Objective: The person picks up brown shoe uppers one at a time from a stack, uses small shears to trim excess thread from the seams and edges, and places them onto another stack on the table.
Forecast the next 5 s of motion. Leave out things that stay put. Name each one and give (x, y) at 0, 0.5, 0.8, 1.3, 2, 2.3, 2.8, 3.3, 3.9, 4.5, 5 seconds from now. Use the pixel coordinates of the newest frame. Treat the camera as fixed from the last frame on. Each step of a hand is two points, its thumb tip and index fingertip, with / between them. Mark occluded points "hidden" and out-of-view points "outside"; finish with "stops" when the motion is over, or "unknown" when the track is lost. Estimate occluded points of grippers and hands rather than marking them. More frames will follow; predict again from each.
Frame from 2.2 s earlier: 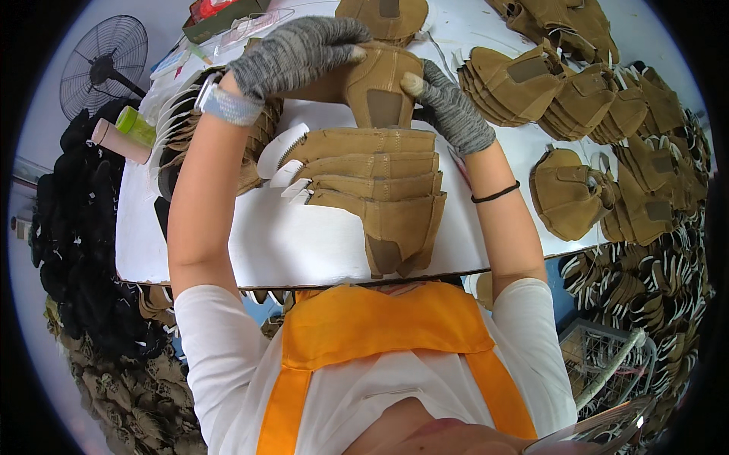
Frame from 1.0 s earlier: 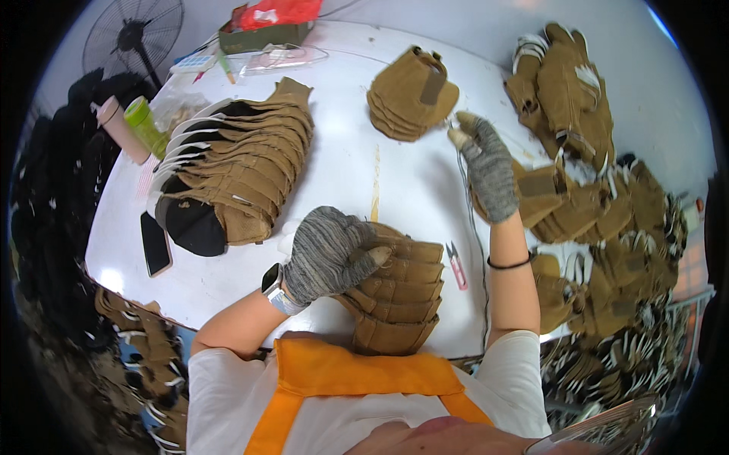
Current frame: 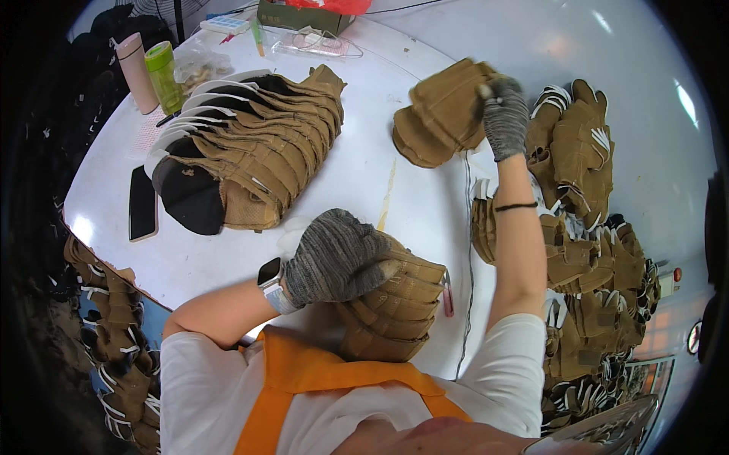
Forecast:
brown shoe upper with white toe: (412, 262) (410, 265) (426, 257) stops
brown shoe upper with white toe: (453, 100) (538, 79) (569, 133) (508, 160) (484, 199) (472, 167) (471, 153) (490, 164) (497, 179) (524, 205) (501, 188)
small pink thread shears: (448, 296) (448, 296) (448, 296) (448, 296) (448, 296) (448, 296) (459, 279) (504, 299) (509, 297) (507, 299) (522, 302)
left hand: (389, 273)/(385, 250) (386, 270)/(383, 249) (400, 255)/(405, 233) (495, 188)/(506, 160) (448, 200)/(478, 189) (412, 155)/(462, 151) (408, 130)/(462, 129) (481, 214)/(470, 162) (489, 220)/(481, 181) (534, 271)/(521, 215) (500, 234)/(491, 194)
right hand: (488, 84)/(493, 83) (560, 64)/(567, 65) (601, 113)/(607, 106) (607, 227)/(627, 210) (501, 300)/(488, 284) (473, 283)/(473, 272) (463, 278)/(468, 273) (519, 300)/(480, 276) (513, 308)/(495, 280) (501, 309)/(500, 293) (497, 293)/(490, 276)

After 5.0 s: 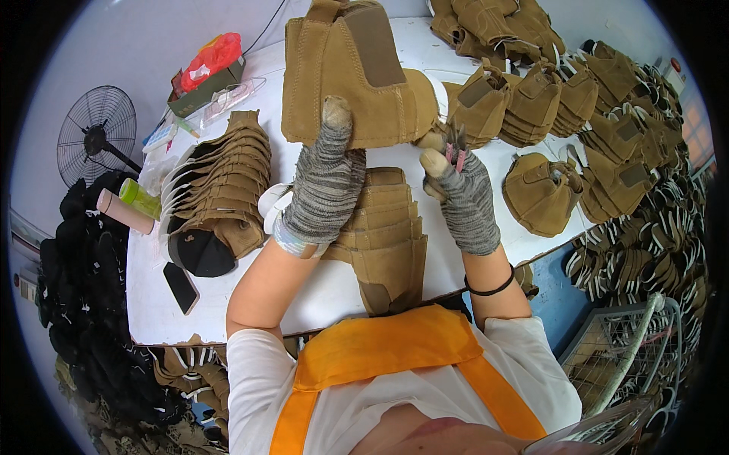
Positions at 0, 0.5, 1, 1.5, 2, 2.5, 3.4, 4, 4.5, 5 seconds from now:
brown shoe upper with white toe: (351, 85) (351, 88) (329, 87) (331, 81) (373, 86) (371, 100) (348, 106) (377, 107) (380, 103) (360, 110)
small pink thread shears: (456, 148) (447, 143) (446, 175) (436, 192) (435, 209) stops
left hand: (346, 113)/(347, 95) (336, 109)/(350, 88) (314, 109)/(321, 86) (323, 119)/(327, 94) (406, 160)/(401, 124) (359, 101)/(380, 94) (400, 160)/(398, 140) (381, 132)/(384, 122) (371, 151)/(369, 118) (316, 154)/(320, 113)
right hand: (421, 157)/(420, 151) (423, 152)/(415, 154) (422, 183)/(426, 181) (431, 188)/(443, 174) (409, 138)/(429, 95) (403, 132)/(445, 86) (414, 134)/(420, 125) (443, 186)/(443, 171) (483, 138)/(461, 151) (421, 177)/(395, 169)

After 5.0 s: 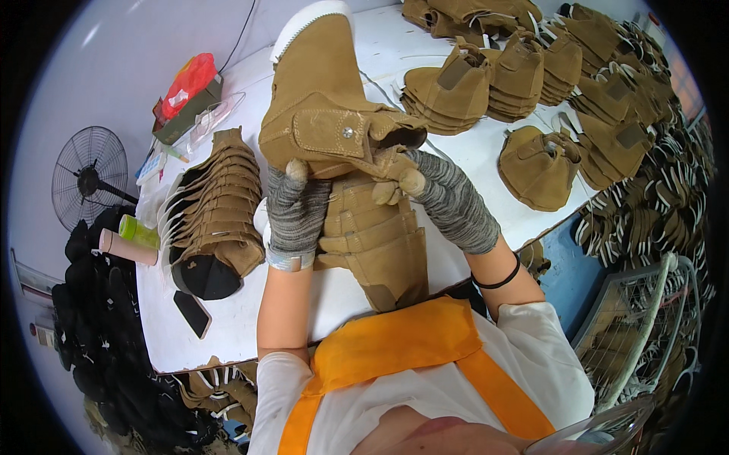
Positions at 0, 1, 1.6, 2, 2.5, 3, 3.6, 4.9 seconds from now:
brown shoe upper with white toe: (330, 114) (317, 119) (308, 122) (329, 99) (338, 90) (329, 98) (308, 105) (301, 107)
left hand: (293, 167)/(293, 123) (280, 152)/(298, 122) (279, 159)/(298, 119) (334, 182)/(327, 131) (349, 127)/(359, 103) (371, 140)/(363, 121) (353, 144)/(350, 127) (345, 150)/(341, 128)
right hand: (403, 174)/(377, 167) (363, 79)/(365, 79) (365, 141)/(375, 96) (384, 162)/(409, 87) (413, 139)/(454, 84) (440, 98)/(442, 84) (385, 138)/(386, 128) (396, 135)/(396, 123)

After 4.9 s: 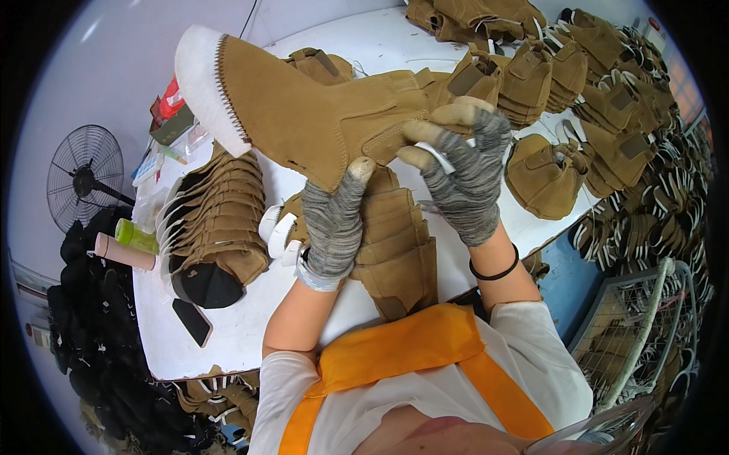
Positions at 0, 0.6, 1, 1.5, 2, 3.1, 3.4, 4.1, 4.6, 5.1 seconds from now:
brown shoe upper with white toe: (319, 111) (309, 113) (301, 112) (298, 117) (289, 131) (299, 114) (370, 101) (323, 48) (315, 68) (319, 136)
small pink thread shears: (428, 207) (428, 207) (436, 201) (440, 138) (429, 124) (443, 193) (446, 194) (454, 199) stops
left hand: (366, 160)/(360, 135) (357, 156)/(353, 135) (360, 161)/(353, 140) (372, 164)/(357, 141) (382, 173)/(366, 155) (343, 155)/(343, 126) (367, 143)/(383, 119) (340, 84)/(353, 75) (329, 86)/(335, 99) (344, 166)/(342, 158)
right hand: (417, 145)/(420, 134) (442, 178)/(451, 171) (442, 209)/(445, 199) (445, 145)/(442, 118) (421, 136)/(426, 114) (438, 195)/(452, 173) (413, 164)/(418, 110) (397, 96)/(369, 57) (358, 64)/(361, 60) (344, 124)/(345, 110)

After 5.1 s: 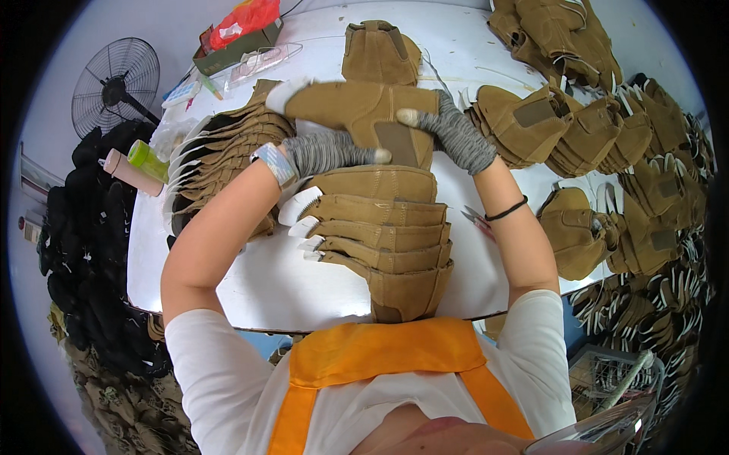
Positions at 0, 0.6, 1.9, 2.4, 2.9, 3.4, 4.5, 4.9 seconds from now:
brown shoe upper with white toe: (370, 116) (395, 140) (405, 181) (406, 193) (399, 184) (400, 183) hidden hidden
brown shoe upper with white toe: (380, 52) (380, 52) (380, 52) (380, 52) (355, 58) (359, 64) (285, 234) (331, 220)
left hand: (388, 157)/(387, 146) (389, 148)/(376, 135) (386, 181)/(387, 164) (383, 187)/(376, 183) (371, 179)/(369, 183) (374, 180)/(370, 180) (310, 177)/(367, 141) (328, 161)/(387, 135)
right hand: (402, 114)/(405, 98) (405, 159)/(413, 137) (461, 167)/(432, 170) (443, 183)/(437, 211) (387, 49)/(399, 30) (376, 45)/(390, 31) (434, 180)/(468, 122) (453, 171)/(484, 124)

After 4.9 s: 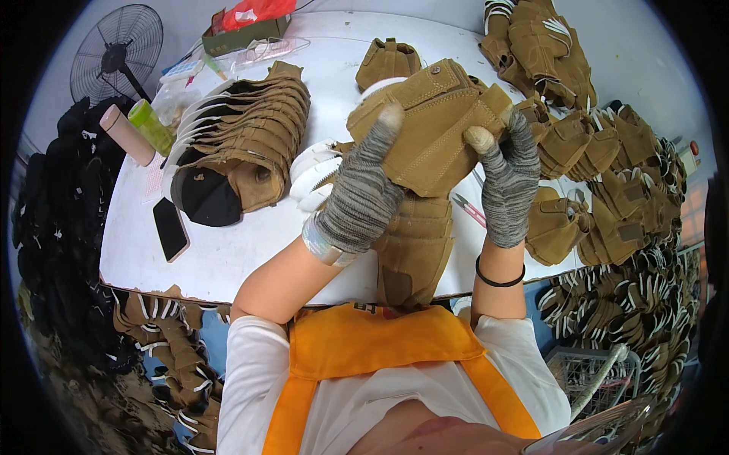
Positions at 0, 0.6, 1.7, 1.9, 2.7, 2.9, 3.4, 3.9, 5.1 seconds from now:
brown shoe upper with white toe: (427, 127) (425, 126) (436, 104) (433, 104) (466, 125) (463, 131) (436, 96) (456, 92) (495, 96)
left hand: (385, 113)/(419, 108) (374, 105)/(418, 107) (355, 102)/(413, 100) (348, 102)/(407, 101) (382, 108)/(431, 113) (382, 110)/(426, 113) (374, 116)/(420, 106) (453, 180)/(447, 139) (479, 124)/(455, 122)
right hand: (472, 137)/(492, 109) (456, 148)/(482, 112) (458, 153)/(479, 136) (458, 153)/(480, 141) (537, 144)/(521, 130) (542, 145)/(521, 125) (534, 145)/(514, 113) (482, 166)/(492, 134) (487, 149)/(496, 129)

